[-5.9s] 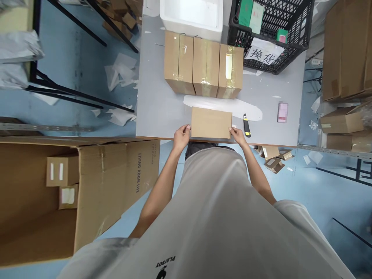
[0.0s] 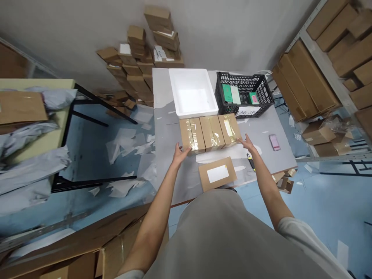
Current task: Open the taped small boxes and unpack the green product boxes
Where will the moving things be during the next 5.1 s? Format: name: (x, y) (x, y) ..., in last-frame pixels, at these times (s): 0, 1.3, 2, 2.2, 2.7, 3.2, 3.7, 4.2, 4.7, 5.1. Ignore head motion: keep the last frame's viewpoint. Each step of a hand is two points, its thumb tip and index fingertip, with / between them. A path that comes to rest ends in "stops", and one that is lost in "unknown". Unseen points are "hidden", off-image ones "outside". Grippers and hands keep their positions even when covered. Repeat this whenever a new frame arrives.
row of three taped cardboard boxes: (210, 133) (193, 136) stops
yellow and black utility knife: (251, 161) hidden (247, 162) (241, 166) (245, 164) (245, 167) (224, 177) (212, 181) stops
left hand: (192, 146)/(178, 141) (184, 158)/(171, 157) (203, 177)/(203, 179) (201, 179)/(202, 182) (205, 182)/(201, 179) (206, 181)/(202, 178) (209, 184)/(206, 175) stops
right hand: (235, 137)/(243, 133) (234, 144)/(240, 141) (245, 167)/(244, 164) (237, 170)/(235, 168) (240, 167)/(236, 164) (240, 166)/(239, 164) (224, 177)/(226, 177) (215, 181)/(218, 177) (212, 182)/(217, 176) (211, 180)/(216, 175)

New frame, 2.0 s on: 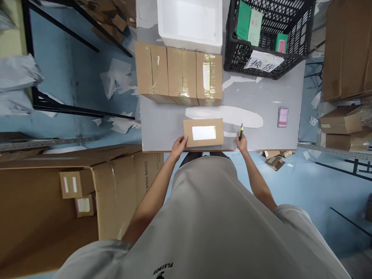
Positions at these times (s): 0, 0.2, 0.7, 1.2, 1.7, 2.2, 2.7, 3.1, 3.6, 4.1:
yellow and black utility knife: (241, 133) (232, 135) (235, 133) (234, 136) (207, 139) (194, 140) (192, 139) (192, 139) (231, 135) (232, 135)
left hand: (187, 134)/(188, 137) (185, 136)/(187, 139) (186, 140)/(184, 136) (188, 139)/(186, 135) (189, 143)/(190, 133) (188, 144)/(192, 132) (189, 143)/(192, 132) (191, 143)/(192, 133) (191, 143)/(190, 131) (189, 140)/(188, 131)
right hand: (236, 138)/(237, 135) (227, 138)/(226, 136) (229, 135)/(227, 131) (228, 134)/(230, 131) (206, 140)/(210, 141) (196, 142)/(202, 139) (192, 141)/(200, 137) (192, 139)/(200, 136) (227, 136)/(231, 136) (230, 137)/(234, 136)

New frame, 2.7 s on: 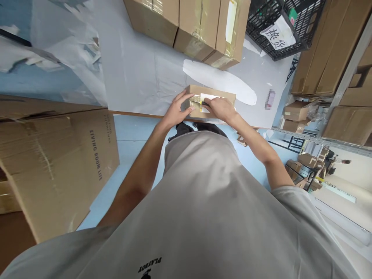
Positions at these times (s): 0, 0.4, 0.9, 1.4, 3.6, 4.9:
small taped cardboard box with white label: (212, 103) (212, 103) (209, 103) (204, 103) (214, 108) (218, 106)
yellow and black utility knife: (202, 103) (201, 104) (236, 108) (234, 109) (238, 107) (206, 117)
right hand: (201, 106)/(206, 104) (202, 104)/(206, 103) (232, 108)/(234, 109) (234, 110)/(234, 110) (231, 106)/(232, 108) (208, 124)/(208, 111)

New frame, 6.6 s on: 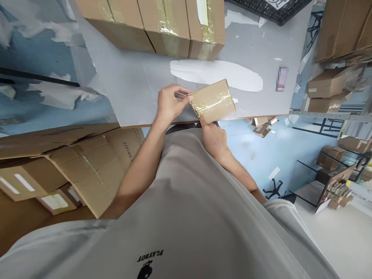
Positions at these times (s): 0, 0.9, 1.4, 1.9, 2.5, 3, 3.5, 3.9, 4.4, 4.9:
small taped cardboard box with white label: (212, 102) (212, 96) (209, 92) (207, 92) (207, 92) (207, 92) (206, 92) (206, 91) (207, 95) (206, 98)
yellow and black utility knife: (198, 115) (238, 101) (237, 95) (231, 99) (229, 101) (229, 99) (228, 98) (228, 93) (230, 111) (238, 91)
left hand: (192, 100)/(190, 96) (196, 83)/(192, 79) (222, 91)/(222, 87) (227, 97)/(226, 91) (228, 96)/(228, 91) (228, 96)/(229, 91) (227, 94)/(228, 90) (226, 95)/(226, 91) (223, 96)/(224, 93) (210, 96)/(194, 79)
right hand: (208, 132)/(202, 115) (232, 96)/(233, 104) (231, 96)/(230, 99) (232, 104)/(232, 91) (229, 108)/(232, 95) (230, 108)/(231, 93) (231, 108)/(232, 94) (231, 108)/(230, 90) (233, 120)/(230, 105) (235, 94)/(232, 98)

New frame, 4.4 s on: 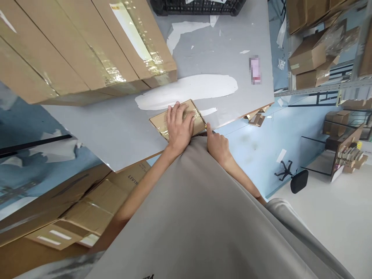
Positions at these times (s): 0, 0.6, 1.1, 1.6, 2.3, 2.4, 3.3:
small taped cardboard box with white label: (178, 122) (179, 124) (156, 132) (182, 114) (184, 117) stops
yellow and black utility knife: (208, 127) (211, 102) (189, 111) (212, 107) (177, 121) (175, 122) (171, 123)
left hand: (194, 117)/(196, 112) (181, 122)/(160, 110) (132, 144)/(120, 146) (157, 118)/(159, 119) (171, 129)/(168, 118) stops
right hand: (212, 136)/(206, 121) (209, 106)/(207, 110) (177, 112)/(183, 116) (207, 111)/(209, 115) (178, 125)/(180, 121) (178, 126)/(180, 121) (177, 121)/(178, 119)

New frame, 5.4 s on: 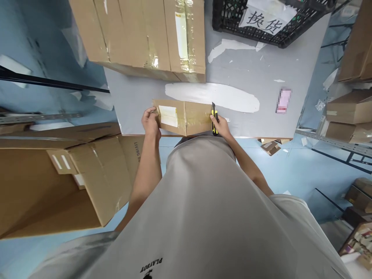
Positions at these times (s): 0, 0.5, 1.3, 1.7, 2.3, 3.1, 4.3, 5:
small taped cardboard box with white label: (184, 117) (194, 117) (194, 117) (191, 119) (193, 119) (192, 120) (187, 116) (187, 115)
yellow and black utility knife: (214, 119) (216, 111) (187, 127) (180, 128) (177, 130) (174, 131) (212, 123) (209, 117)
right hand: (210, 112)/(213, 123) (210, 111)/(212, 109) (183, 131)/(188, 118) (178, 132)/(183, 121) (175, 133)/(180, 125) (174, 139)/(180, 133) (209, 127)/(216, 118) (205, 126)/(215, 116)

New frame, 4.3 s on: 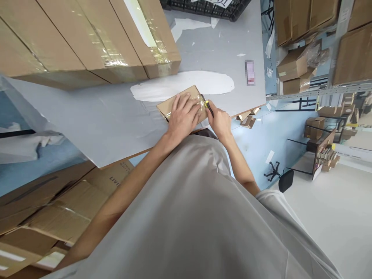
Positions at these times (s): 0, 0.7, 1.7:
right hand: (208, 110)/(208, 101) (203, 110)/(206, 99) (213, 120)/(213, 116)

